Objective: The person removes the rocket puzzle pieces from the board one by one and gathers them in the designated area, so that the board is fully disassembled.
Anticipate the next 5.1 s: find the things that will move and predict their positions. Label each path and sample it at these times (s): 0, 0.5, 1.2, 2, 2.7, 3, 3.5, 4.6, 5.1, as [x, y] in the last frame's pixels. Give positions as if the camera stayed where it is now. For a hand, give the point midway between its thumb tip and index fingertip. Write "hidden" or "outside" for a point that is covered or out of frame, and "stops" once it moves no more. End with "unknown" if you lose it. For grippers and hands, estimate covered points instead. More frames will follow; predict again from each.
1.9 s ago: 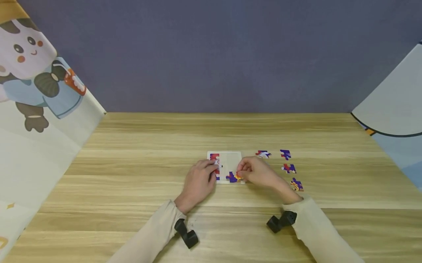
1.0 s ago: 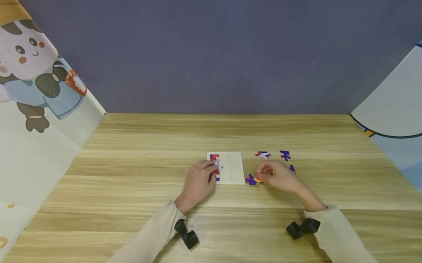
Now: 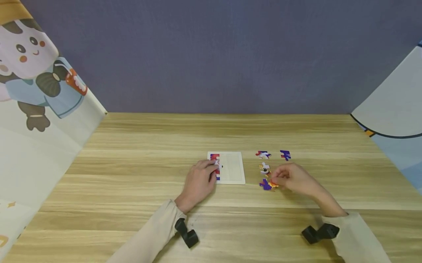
right hand: [275, 182] [278, 184] [278, 184] [268, 179] [249, 174] [235, 170] [223, 161] [219, 160] [218, 161]

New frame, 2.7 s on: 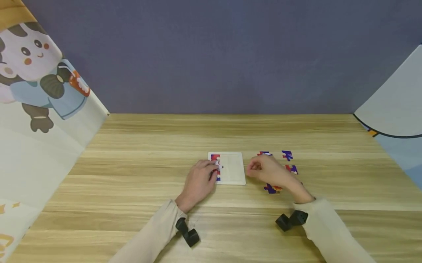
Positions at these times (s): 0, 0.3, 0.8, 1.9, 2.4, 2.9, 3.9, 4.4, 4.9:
red and purple corner puzzle piece: [216, 157] [216, 157] [216, 157] [214, 157] [214, 157] [215, 157] [214, 156] [215, 158] [227, 153]
right hand: [250, 174] [237, 171] [225, 161] [221, 160] [220, 161] [220, 160] [220, 155] [220, 155] [231, 149]

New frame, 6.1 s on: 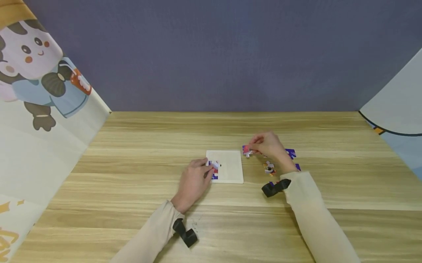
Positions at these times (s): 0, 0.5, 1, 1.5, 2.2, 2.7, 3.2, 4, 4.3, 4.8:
right hand: [252, 147] [249, 149] [248, 150] [249, 149] [230, 157] [219, 169] [217, 168] [217, 169] [217, 169] [217, 165]

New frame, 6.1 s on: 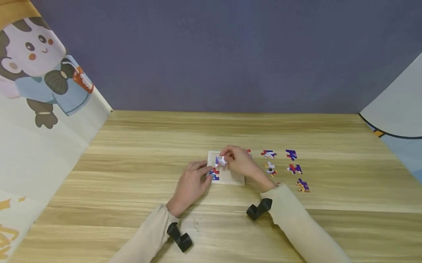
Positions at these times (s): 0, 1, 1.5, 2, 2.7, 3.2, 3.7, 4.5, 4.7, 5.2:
white and purple puzzle piece: [221, 161] [253, 158] [254, 167] stops
right hand: [225, 159] [257, 154] [259, 163] [258, 164] [259, 164] [260, 163] [253, 164] [228, 169] [224, 170] [217, 173]

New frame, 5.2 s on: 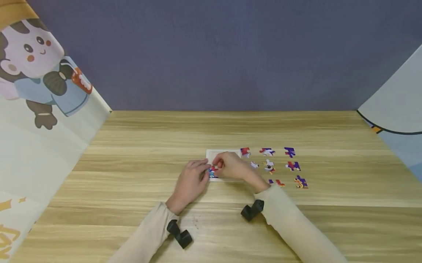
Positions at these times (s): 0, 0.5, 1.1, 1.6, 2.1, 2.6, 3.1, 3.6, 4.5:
blue and red corner puzzle piece: [214, 172] [213, 172] [213, 172] [213, 172] [213, 172] [222, 174] [235, 174] [247, 175] [254, 181]
right hand: [216, 172] [215, 173] [216, 172] [215, 170] [215, 169] [224, 171] [237, 171] [249, 172] [256, 177]

